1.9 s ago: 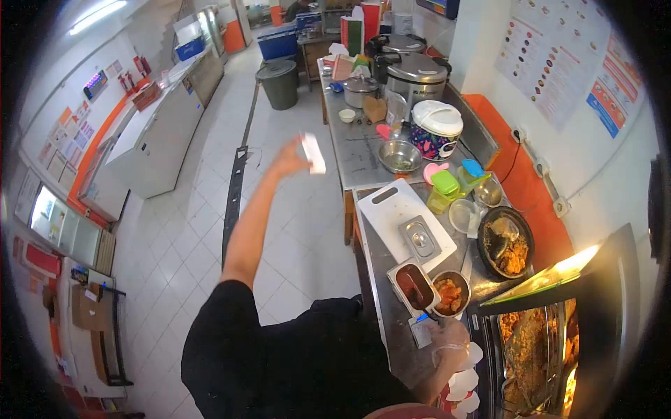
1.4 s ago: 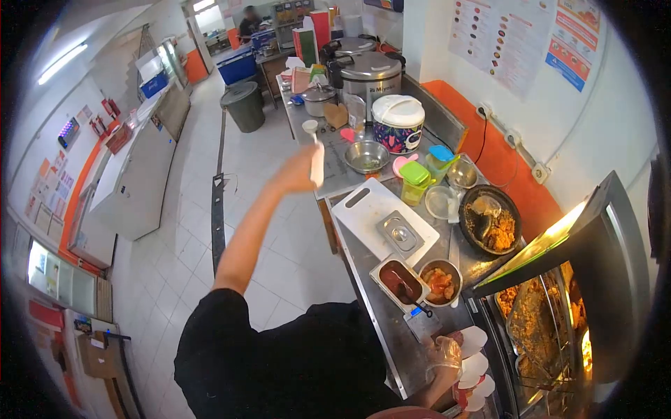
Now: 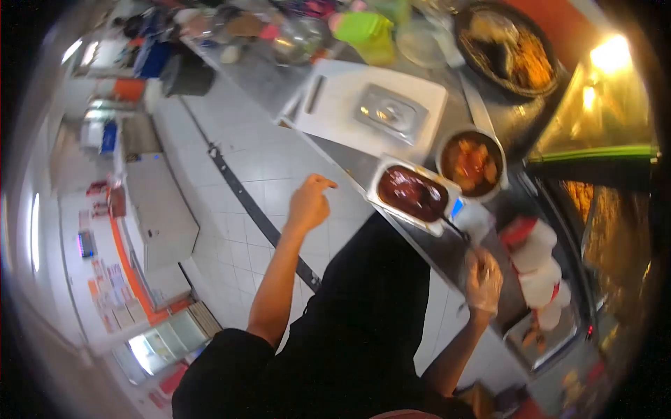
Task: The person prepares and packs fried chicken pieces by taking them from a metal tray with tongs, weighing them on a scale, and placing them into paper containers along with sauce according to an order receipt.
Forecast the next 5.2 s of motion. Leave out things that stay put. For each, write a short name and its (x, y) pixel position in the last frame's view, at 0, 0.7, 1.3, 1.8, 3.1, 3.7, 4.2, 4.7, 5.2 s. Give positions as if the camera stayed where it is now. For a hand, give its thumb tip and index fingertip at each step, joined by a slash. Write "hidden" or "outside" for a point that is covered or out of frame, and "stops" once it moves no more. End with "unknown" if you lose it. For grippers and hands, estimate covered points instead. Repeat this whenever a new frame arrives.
left hand: (323, 197)/(334, 188) (367, 187)/(368, 181) (372, 181)/(374, 173) (355, 166)/(359, 167) (377, 210)/(358, 207) (396, 219)/(371, 213) (399, 221)/(394, 227) (400, 218)/(414, 221) (403, 235)/(394, 236)
right hand: (473, 256)/(479, 251) (454, 243)/(456, 244) (450, 222)/(457, 228) (433, 212)/(439, 219) (442, 249)/(446, 242) (453, 268)/(454, 260) (427, 317)/(433, 311) (413, 345)/(420, 339) (417, 351)/(424, 346)

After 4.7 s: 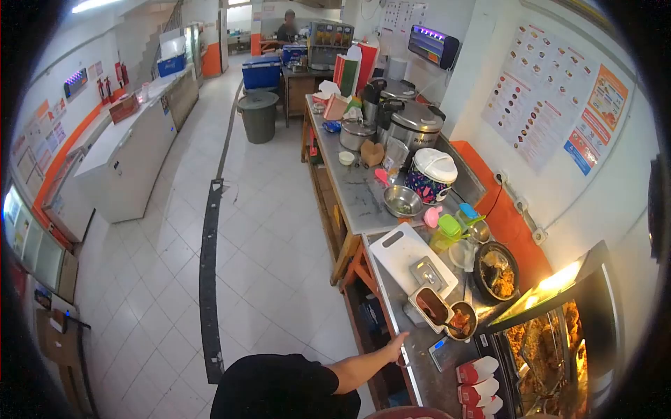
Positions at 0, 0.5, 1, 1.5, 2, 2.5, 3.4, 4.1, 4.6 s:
white paper order receipt: hidden hidden hidden hidden (330, 308) (372, 280) (385, 275) (400, 271) (399, 287)
left hand: (408, 333)/(409, 342) (409, 343)/(388, 347) (394, 345)/(375, 337) (323, 320)/(312, 322) (326, 300)/(326, 304) (374, 279)/(369, 272) (387, 274)/(380, 262) (400, 274)/(394, 258) (397, 290)/(392, 274)
right hand: (421, 404)/(417, 407) (424, 408)/(421, 411) (429, 401)/(429, 403) (433, 380)/(433, 379) (478, 340)/(480, 335) (488, 314)/(494, 306) (497, 308)/(501, 303) (483, 303)/(486, 304) (458, 315)/(464, 307)

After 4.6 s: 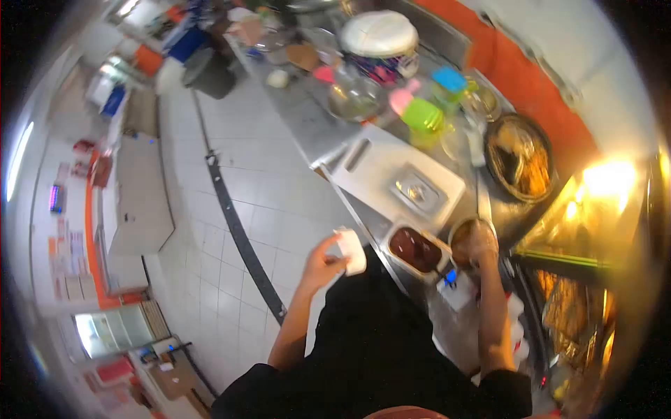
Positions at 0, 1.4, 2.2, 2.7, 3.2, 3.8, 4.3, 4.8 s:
white paper order receipt: (351, 251) (340, 256) (340, 252) (335, 254) (331, 260) (334, 258) (331, 262) (334, 257)
left hand: (348, 259)/(340, 236) (339, 262)/(331, 240) (336, 257)/(329, 237) (332, 259)/(324, 239) (326, 264)/(323, 245) (327, 262)/(324, 244) (324, 264)/(322, 248) (327, 261)/(325, 242)
right hand: (468, 242)/(476, 227) (466, 250)/(471, 233) (465, 243)/(472, 235) (467, 242)/(470, 231) (474, 246)/(477, 237) (475, 266)/(483, 230) (471, 254)/(481, 242) (464, 259)/(476, 245)

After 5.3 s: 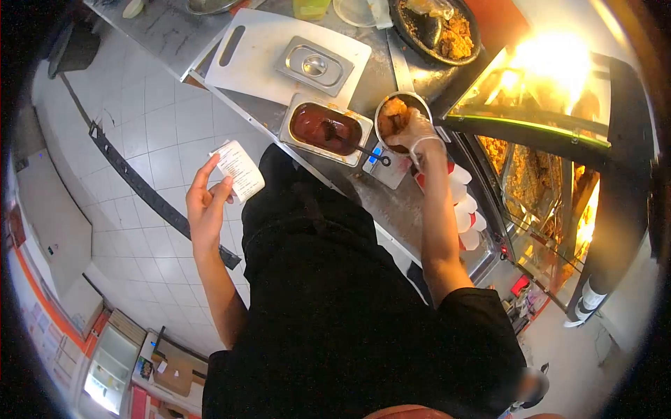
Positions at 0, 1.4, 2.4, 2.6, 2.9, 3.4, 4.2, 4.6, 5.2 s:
white paper order receipt: (239, 171) (244, 164) (252, 165) (258, 162) (259, 166) (267, 160) (262, 165) (267, 162) (287, 159)
sauced fried chicken piece: (396, 119) (392, 124) (395, 130) (385, 126) (388, 124) (387, 122) (395, 120) (393, 116) (397, 113)
sauced fried chicken piece: (393, 107) (388, 135) (386, 114) (381, 112) (384, 113) (380, 113) (384, 124) (383, 122) (384, 116)
left hand: (229, 178)/(219, 155) (232, 174)/(225, 149) (238, 176)/(231, 150) (245, 175)/(238, 147) (246, 177)/(240, 150) (254, 171)/(245, 141) (250, 175)/(243, 148) (256, 174)/(249, 147) (273, 166)/(268, 137)
right hand: (392, 139)/(407, 117) (389, 115)/(396, 108) (398, 133)/(409, 111) (386, 138)/(396, 110) (398, 129)/(406, 107) (386, 115)/(391, 105) (394, 117)/(397, 107) (394, 118)/(408, 99) (403, 117)/(412, 108)

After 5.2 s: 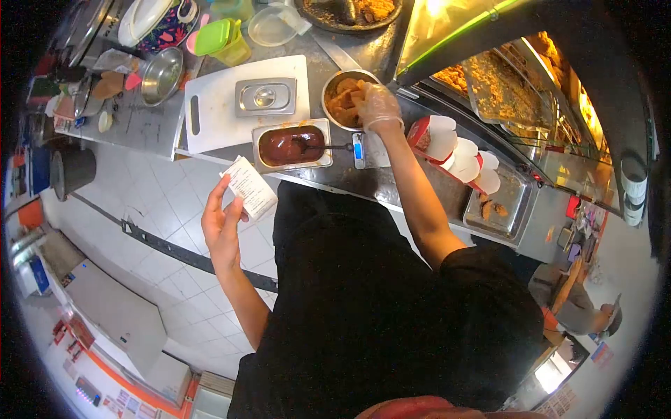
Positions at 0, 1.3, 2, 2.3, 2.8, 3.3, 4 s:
white paper order receipt: (250, 188) (288, 209) (272, 232) (274, 224) (295, 219) (304, 214) (298, 216)
sauced fried chicken piece: (349, 98) (342, 110) (343, 110) hidden hidden hidden (344, 117)
left hand: (239, 198)/(230, 177) (285, 223)/(268, 196) (268, 243)/(255, 218) (270, 238)/(255, 213) (286, 233)/(273, 205) (294, 224)/(281, 196) (288, 227)/(274, 200)
right hand: (356, 99)/(361, 87) (342, 110)/(342, 89) (343, 116)/(347, 96) (346, 105)/(344, 92) (344, 116)/(346, 108) (359, 123)/(357, 114) (356, 109)/(355, 101)

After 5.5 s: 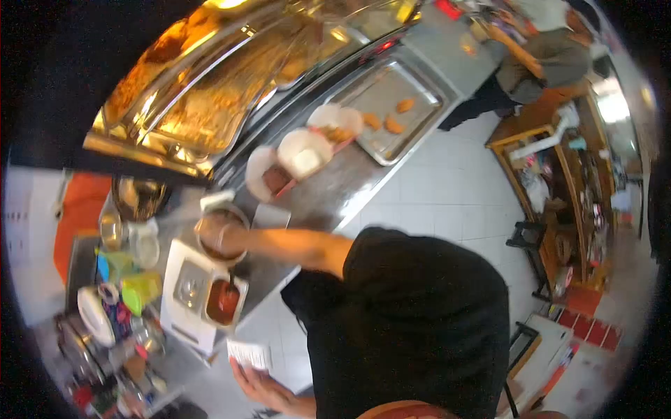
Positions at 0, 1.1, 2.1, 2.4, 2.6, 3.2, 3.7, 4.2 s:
white paper order receipt: (250, 354) (236, 360) (216, 365) (210, 350) (213, 337) (211, 303) (205, 314) (198, 334)
sauced fried chicken piece: hidden (199, 267) (198, 286) (202, 270) (191, 270) (255, 197) (270, 186) (211, 259)
sauced fried chicken piece: hidden (233, 250) (232, 226) stops
left hand: (247, 368)/(233, 358) (238, 373)/(230, 366) (233, 373)/(210, 371) (229, 360)/(196, 359) (234, 352)/(195, 347) (236, 324)/(187, 309) (232, 333)/(184, 318) (226, 350)/(180, 345)
right hand: (215, 238)/(214, 235) (219, 243)/(215, 237) (205, 229)/(205, 221) (212, 224)/(213, 218) (210, 224)/(213, 217) (291, 156)/(293, 147) (292, 151)/(292, 138) (222, 230)/(218, 222)

